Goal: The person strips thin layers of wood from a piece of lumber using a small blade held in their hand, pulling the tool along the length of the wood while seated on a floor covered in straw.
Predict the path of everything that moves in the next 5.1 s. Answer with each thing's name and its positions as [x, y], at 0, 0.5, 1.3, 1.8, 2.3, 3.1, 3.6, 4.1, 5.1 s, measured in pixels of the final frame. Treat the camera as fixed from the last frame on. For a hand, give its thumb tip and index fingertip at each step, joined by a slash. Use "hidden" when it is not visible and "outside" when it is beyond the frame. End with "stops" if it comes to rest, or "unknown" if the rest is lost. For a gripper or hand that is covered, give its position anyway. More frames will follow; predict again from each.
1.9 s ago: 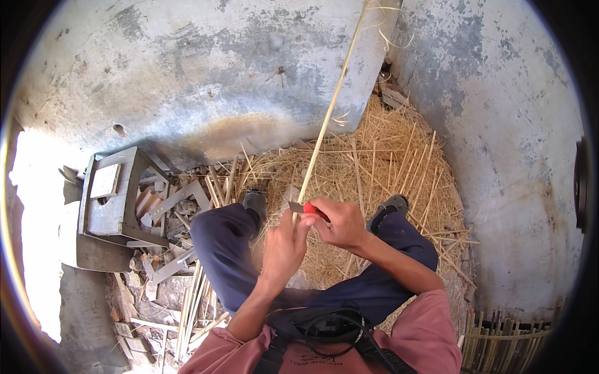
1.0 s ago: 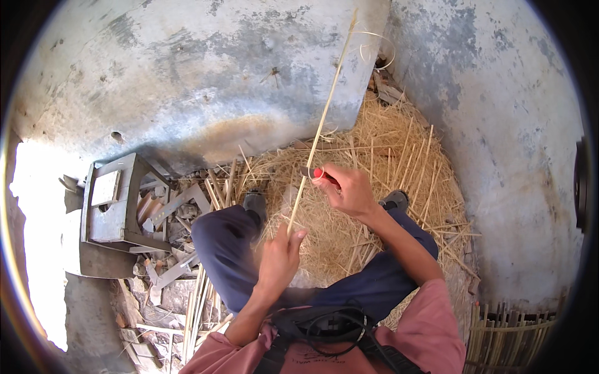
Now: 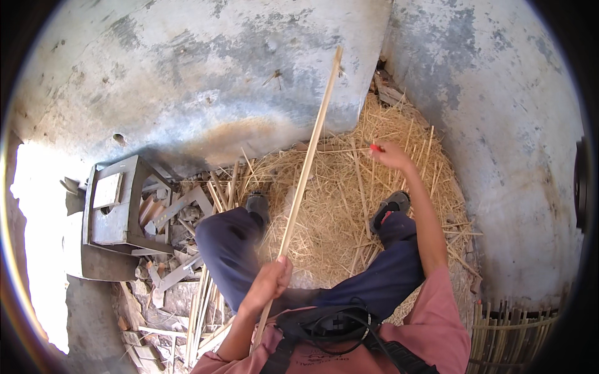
long pale bamboo strip: [299, 194] [306, 180] [331, 164] [323, 158] [313, 156] [314, 154] [314, 153] [321, 155] [327, 185]
red utility knife: [375, 148] [368, 140] [343, 179] [330, 190] [314, 211] [317, 203] [317, 200] [327, 185] [361, 136]
left hand: [282, 254]/[286, 275] [283, 223]/[294, 249] [312, 219]/[322, 220] [315, 216]/[311, 209] [317, 218]/[295, 205] [317, 209]/[295, 204] [319, 208]/[297, 207] [312, 215]/[298, 218] [304, 253]/[299, 257]
right hand: [372, 147]/[376, 147] [363, 147]/[361, 136] [326, 186]/[325, 185] [328, 197]/[327, 189] [315, 220]/[316, 209] [318, 211]/[321, 201] [321, 207]/[322, 197] [326, 190]/[329, 181] [359, 141]/[360, 138]

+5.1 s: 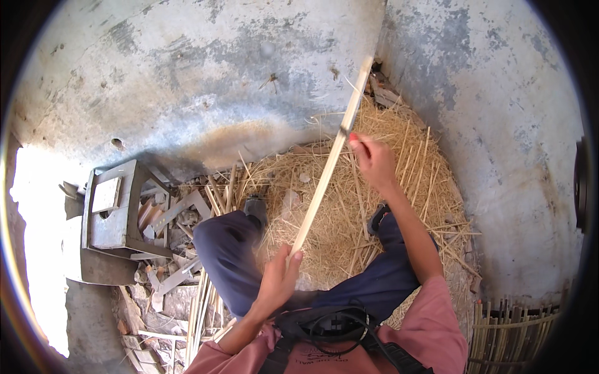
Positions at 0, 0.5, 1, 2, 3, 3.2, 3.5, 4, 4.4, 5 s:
long pale bamboo strip: [321, 187] [319, 190] [339, 192] [330, 202] [329, 167] [327, 161] [330, 157] [328, 158] [328, 157] [336, 155]
red utility knife: [354, 137] [383, 135] [408, 125] [371, 154] [360, 170] [335, 199] [324, 213] [322, 212] [324, 208] [344, 178]
left hand: [299, 255]/[295, 259] [292, 261]/[287, 263] [298, 266]/[294, 268] [303, 253]/[308, 254] [321, 222]/[315, 219] [323, 222]/[313, 218] [326, 224]/[313, 214] [325, 220]/[312, 219] [325, 216]/[314, 222] [316, 224]/[308, 233]
right hand: [352, 143]/[353, 140] [375, 134]/[372, 138] [391, 122]/[395, 113] [360, 162]/[356, 145] [345, 178]/[341, 169] [334, 206]/[333, 195] [321, 222]/[321, 207] [320, 220]/[320, 206] [321, 215]/[321, 201] [337, 186]/[340, 173]

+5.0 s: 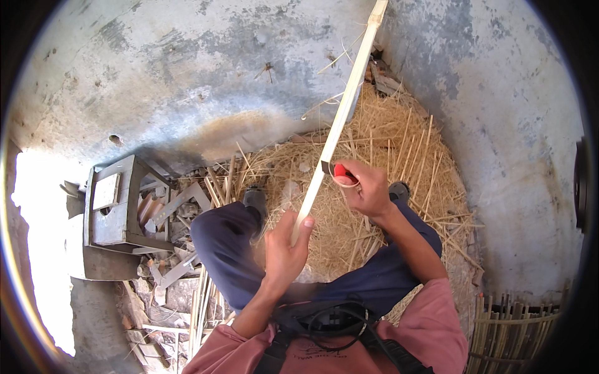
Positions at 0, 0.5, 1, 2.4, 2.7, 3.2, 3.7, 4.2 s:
long pale bamboo strip: [330, 146] [325, 159] [319, 171] [316, 189] [316, 187] [317, 176] [307, 163] [315, 161]
red utility knife: [340, 170] [344, 160] [349, 138] [358, 111] [358, 115] [356, 150] [325, 180] [305, 208]
left hand: [311, 218]/[303, 227] [300, 229]/[295, 241] [294, 243]/[290, 255] [291, 266]/[286, 274] [288, 263]/[283, 273] [291, 245]/[289, 248] [290, 225]/[294, 219] [298, 222]/[290, 212]
right hand: [332, 179]/[336, 165] [336, 169]/[339, 157] [343, 145]/[346, 139] [354, 113]/[356, 114] [363, 113]/[354, 120] [360, 139]/[344, 142] [322, 189]/[323, 181] [305, 217]/[309, 205]

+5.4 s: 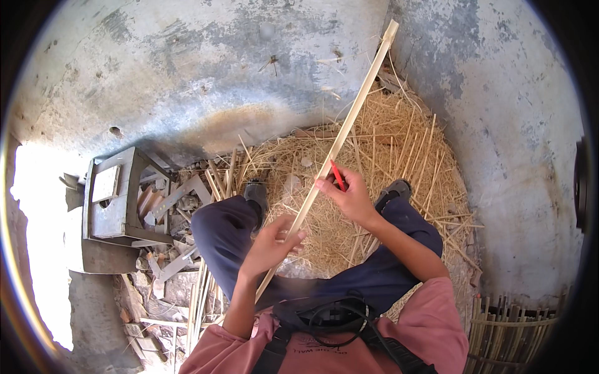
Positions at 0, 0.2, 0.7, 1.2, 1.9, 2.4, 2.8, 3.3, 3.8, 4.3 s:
long pale bamboo strip: [328, 163] [324, 165] [311, 144] [302, 141] [310, 140] [312, 141] [313, 143] [313, 145] stops
red utility knife: [337, 174] [340, 168] [317, 190] [306, 202] [319, 185] [324, 181] [327, 177] stops
left hand: [301, 230]/[302, 221] [297, 231]/[303, 228] [301, 217]/[297, 207] [298, 212]/[281, 206] [292, 211]/[281, 215] [291, 215]/[279, 220] [291, 223]/[277, 227] [289, 225]/[275, 229] [288, 228]/[275, 232] [289, 230]/[275, 233]
right hand: [316, 182]/[318, 179] [326, 174]/[324, 170] [313, 202]/[314, 185] [308, 214]/[305, 195] [318, 194]/[318, 177] [322, 191]/[322, 172] [326, 186]/[325, 167] stops

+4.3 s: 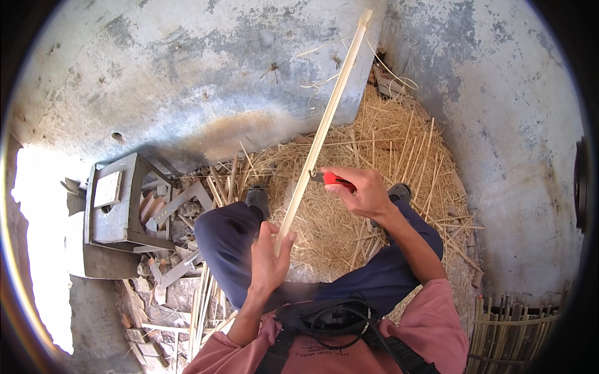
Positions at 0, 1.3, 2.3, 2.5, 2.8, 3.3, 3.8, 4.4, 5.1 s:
long pale bamboo strip: [314, 153] [318, 181] [334, 191] [332, 180] [305, 161] [311, 157] [328, 150] [308, 148] [304, 149]
red utility knife: [330, 179] [356, 139] [389, 120] [384, 129] [362, 153] [356, 159] [337, 176] [307, 206] [305, 205]
left hand: [292, 234]/[279, 236] [290, 267]/[277, 271] [289, 280]/[279, 281] [290, 268]/[282, 268] [290, 237]/[287, 230] [298, 220]/[297, 199] [310, 218]/[307, 205] [307, 216]/[295, 205] [301, 210]/[289, 208]
right hand: [329, 188]/[327, 170] [354, 144]/[355, 133] [394, 112]/[378, 117] [386, 120]/[369, 124] [361, 146]/[349, 147] [350, 167]/[355, 149] [325, 185]/[331, 166] [310, 215]/[312, 201] [309, 216]/[312, 204]

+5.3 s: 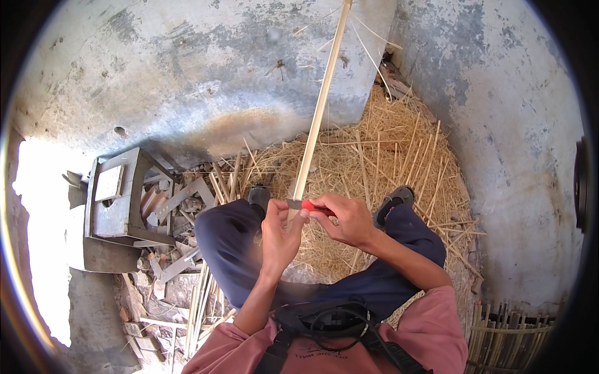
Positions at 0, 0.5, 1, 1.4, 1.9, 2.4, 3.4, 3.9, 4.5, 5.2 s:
long pale bamboo strip: [309, 150] [311, 150] [321, 148] [321, 150] [323, 154] [322, 173] [328, 190] [316, 183] [337, 179] [344, 177]
red utility knife: [308, 206] [309, 201] [321, 184] [322, 184] [327, 175] [341, 153] [386, 112] [385, 133] [377, 138] [392, 134]
left hand: [305, 210]/[292, 209] [305, 208]/[289, 210] [312, 216]/[296, 217] [309, 217]/[296, 219] [307, 228]/[294, 230] [299, 249]/[286, 251] [277, 282]/[266, 281] [273, 256]/[271, 259] [287, 246]/[284, 252] [292, 247]/[286, 245]
right hand: [312, 214]/[313, 204] [315, 212]/[318, 200] [322, 192]/[327, 183] [324, 192]/[327, 183] [330, 181]/[334, 172] [342, 159]/[347, 153] [387, 114]/[386, 115] [371, 136]/[371, 132] [359, 140]/[354, 138] [374, 137]/[368, 130]

